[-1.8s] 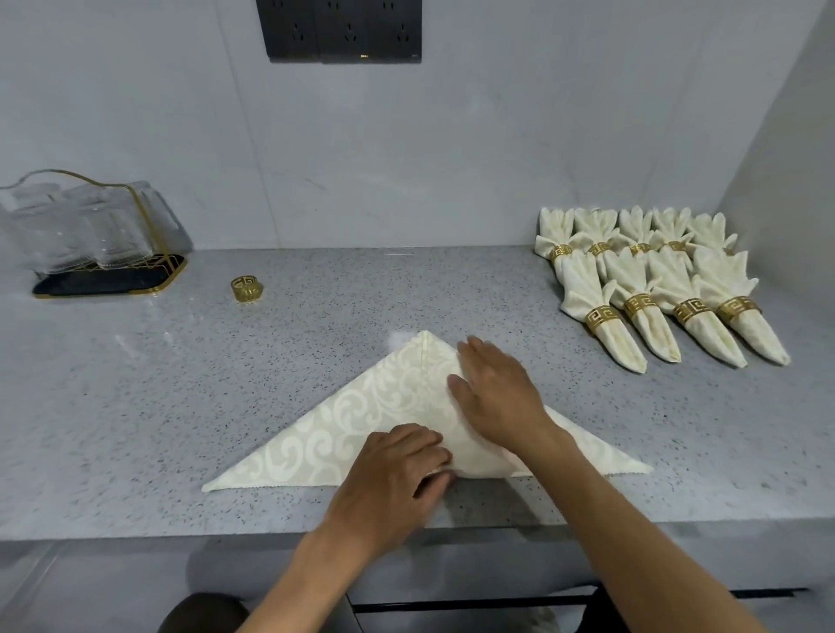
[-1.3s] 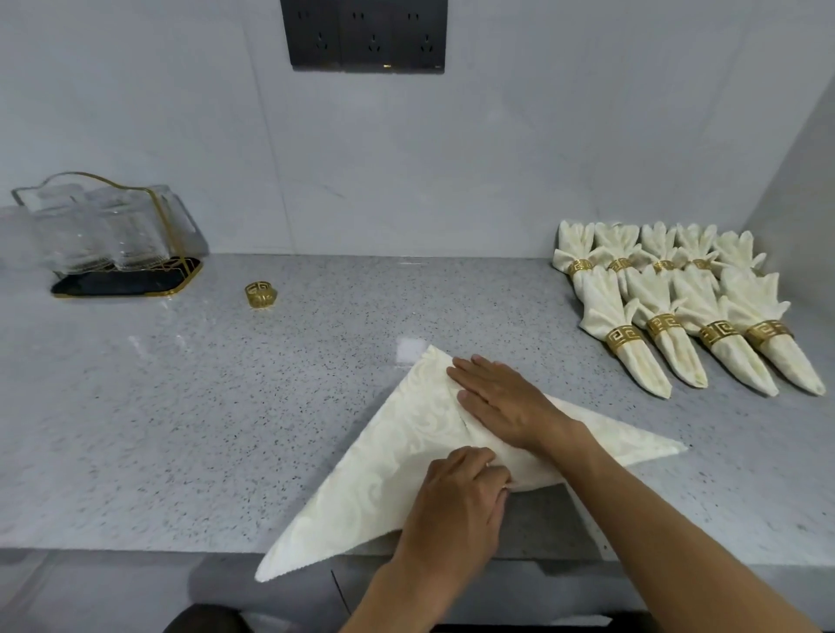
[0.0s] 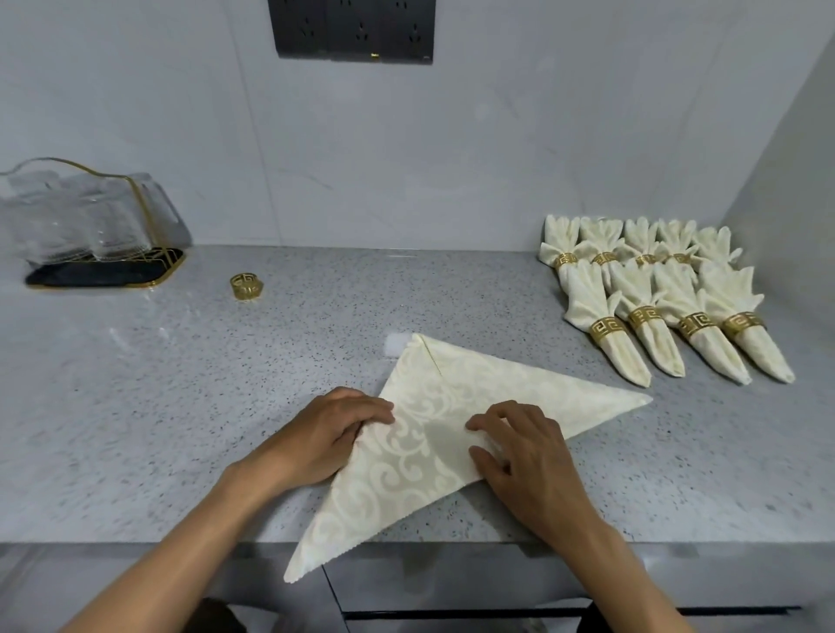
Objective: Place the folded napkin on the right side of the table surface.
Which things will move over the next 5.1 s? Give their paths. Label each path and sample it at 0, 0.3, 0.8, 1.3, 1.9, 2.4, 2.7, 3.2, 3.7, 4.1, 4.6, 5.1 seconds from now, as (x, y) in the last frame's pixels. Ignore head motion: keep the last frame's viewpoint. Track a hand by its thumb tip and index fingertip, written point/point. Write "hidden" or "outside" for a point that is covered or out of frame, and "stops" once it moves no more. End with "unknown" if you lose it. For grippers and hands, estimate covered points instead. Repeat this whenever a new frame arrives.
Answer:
cream patterned cloth napkin: (441, 423) (444, 420) (476, 393) (488, 394) (449, 425) (432, 436) (426, 439) (409, 433) (405, 404) (390, 393) (389, 391) (461, 404)
left hand: (367, 420)/(392, 416) (374, 436)/(389, 424) (385, 396)/(389, 406) (410, 382)/(429, 347) (396, 438)/(394, 446) (396, 475)/(395, 453) (385, 474)/(388, 469) (356, 454)/(368, 448) (370, 448)/(362, 466) (363, 436)/(369, 424) (361, 437)/(361, 444) (439, 440)/(439, 430)
right hand: (476, 450)/(473, 434) (476, 443)/(473, 453) (464, 427)/(474, 421) (466, 434)/(479, 447) (414, 471)/(414, 496) (432, 391)/(428, 368) (448, 390)/(436, 370) (522, 527)/(471, 480) (468, 390)/(466, 397) (441, 365)/(440, 343) (437, 355)/(432, 349) (486, 415)/(483, 411)

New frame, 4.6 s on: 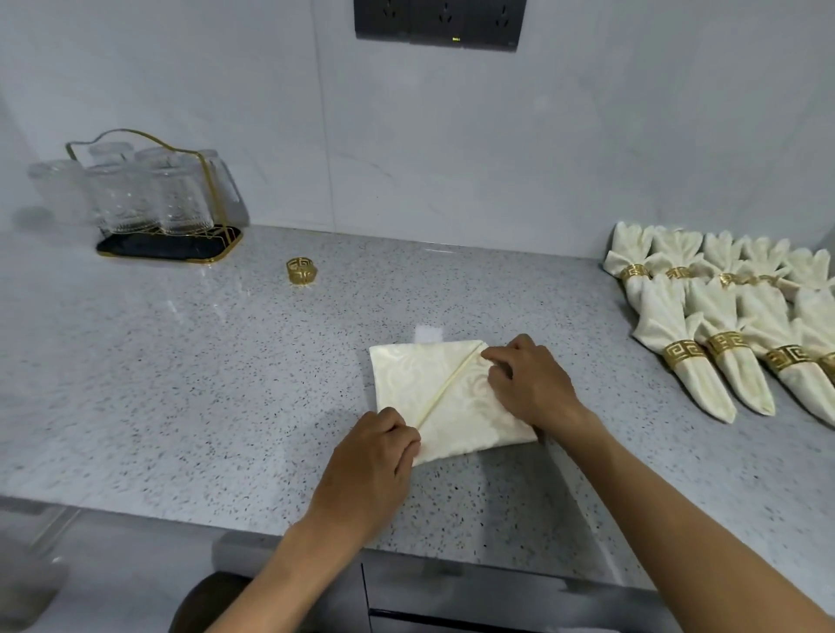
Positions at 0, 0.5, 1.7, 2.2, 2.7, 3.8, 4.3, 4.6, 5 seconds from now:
cream patterned cloth napkin: (447, 397) (529, 422) (514, 448) (514, 445) (506, 440) (516, 420) (504, 474) (496, 477) (489, 479)
left hand: (415, 441)/(415, 449) (504, 457)/(501, 445) (496, 418)/(493, 379) (497, 413)/(492, 375) (468, 501)/(484, 466) (481, 429)/(484, 413) (491, 427)/(461, 444) (491, 460)/(477, 427) (473, 456)/(480, 427)
right hand: (496, 362)/(489, 355) (550, 434)/(543, 428) (524, 467)/(523, 438) (527, 466)/(547, 406) (525, 469)/(542, 409) (554, 460)/(555, 462) (456, 531)/(443, 521) (505, 567)/(497, 521) (519, 573)/(503, 525)

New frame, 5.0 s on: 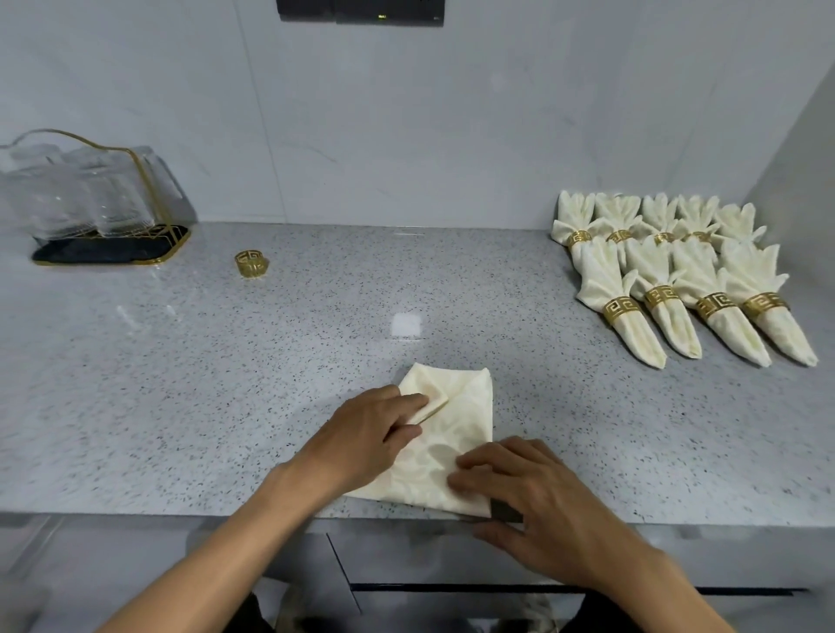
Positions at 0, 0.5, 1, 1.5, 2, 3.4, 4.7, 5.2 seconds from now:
cream patterned cloth napkin: (437, 441) (438, 421) (437, 418) (413, 391) (439, 437) (439, 510) (458, 418) (454, 412)
left hand: (423, 422)/(430, 395) (429, 449)/(415, 442) (431, 441)/(439, 436) (422, 393)/(430, 411) (433, 416)/(443, 413) (386, 525)/(417, 493) (448, 426)/(448, 370) (443, 462)/(447, 393)
right hand: (465, 521)/(450, 480) (457, 423)/(463, 399) (453, 405)/(467, 412) (435, 465)/(439, 465) (511, 426)/(499, 418) (489, 523)/(482, 507) (494, 425)/(496, 391) (488, 438)/(480, 417)

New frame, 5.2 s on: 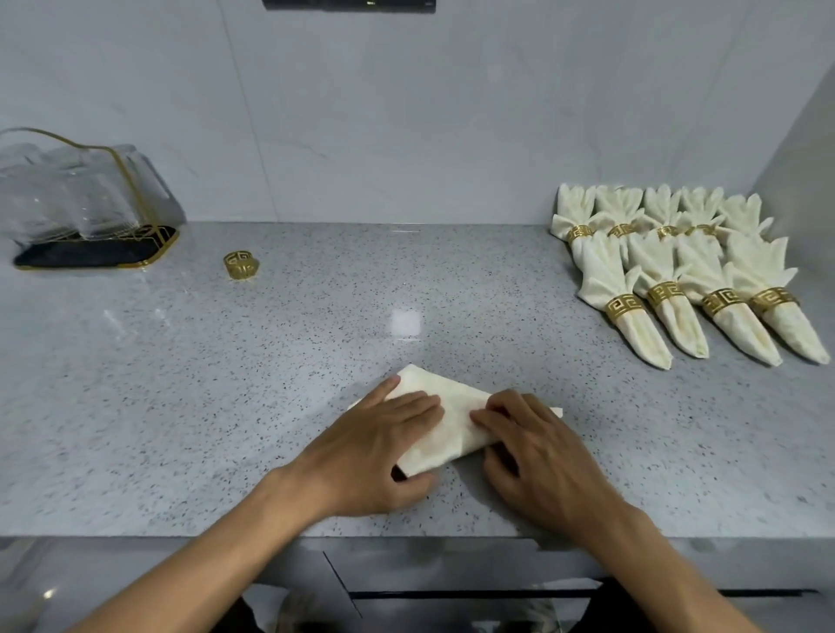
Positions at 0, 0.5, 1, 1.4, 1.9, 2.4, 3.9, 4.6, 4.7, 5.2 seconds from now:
cream patterned cloth napkin: (450, 420) (451, 402) (458, 393) (450, 394) (359, 342) (356, 328) (451, 404) (448, 414) (447, 415) (451, 409)
gold napkin ring: (240, 265) (240, 265) (240, 265) (240, 265) (240, 265) (243, 263) (531, 413) (470, 415) stops
left hand: (439, 474)/(443, 400) (436, 403)/(420, 403) (432, 387)/(440, 374) (424, 389)/(432, 378) (339, 333)/(345, 324) (241, 269)/(242, 272) (422, 405)/(435, 385) (434, 426)/(438, 420) (423, 435)/(436, 415) (472, 434)/(474, 398)
right hand: (486, 448)/(477, 424) (497, 406)/(479, 391) (528, 391)/(529, 400) (484, 438)/(458, 386) (340, 381)/(354, 334) (348, 363)/(352, 326) (542, 400)/(535, 425) (474, 432)/(466, 390) (478, 440)/(468, 388) (492, 427)/(480, 411)

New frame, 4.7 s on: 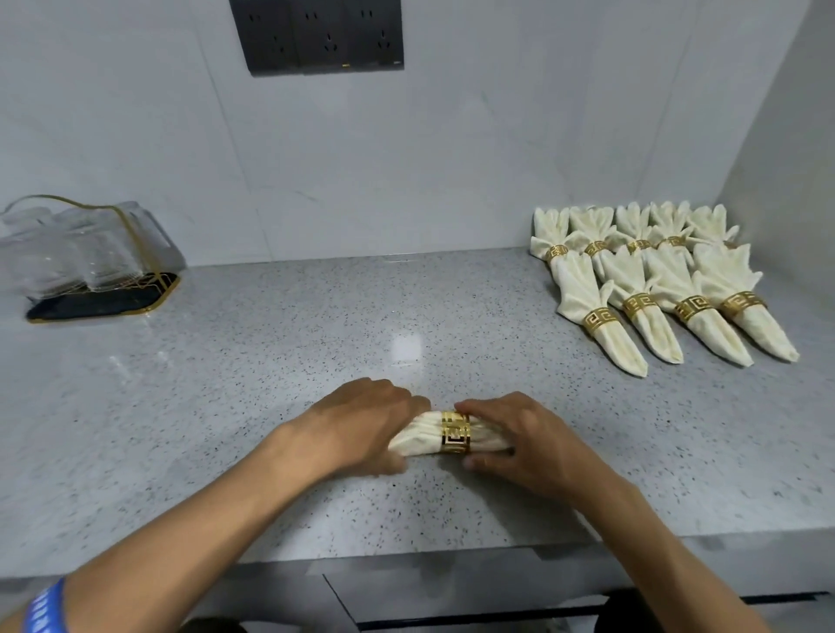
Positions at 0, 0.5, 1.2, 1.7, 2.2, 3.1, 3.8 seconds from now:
cream patterned cloth napkin: (433, 433) (437, 428) (436, 441) (429, 443) (427, 446) (430, 444) (461, 392)
gold napkin ring: (455, 432) (458, 433) (425, 430) (425, 430) (425, 430) (425, 430) (454, 377)
left hand: (412, 454)/(423, 434) (458, 450)/(459, 415) (397, 415)/(397, 392) (409, 403)/(407, 392) (383, 440)/(382, 441) (371, 384)/(376, 373) (455, 447)/(462, 405)
right hand: (464, 455)/(452, 407) (478, 442)/(466, 428) (464, 410)/(454, 401) (435, 409)/(439, 401) (482, 426)/(484, 435) (466, 377)/(467, 374) (460, 404)/(481, 409)

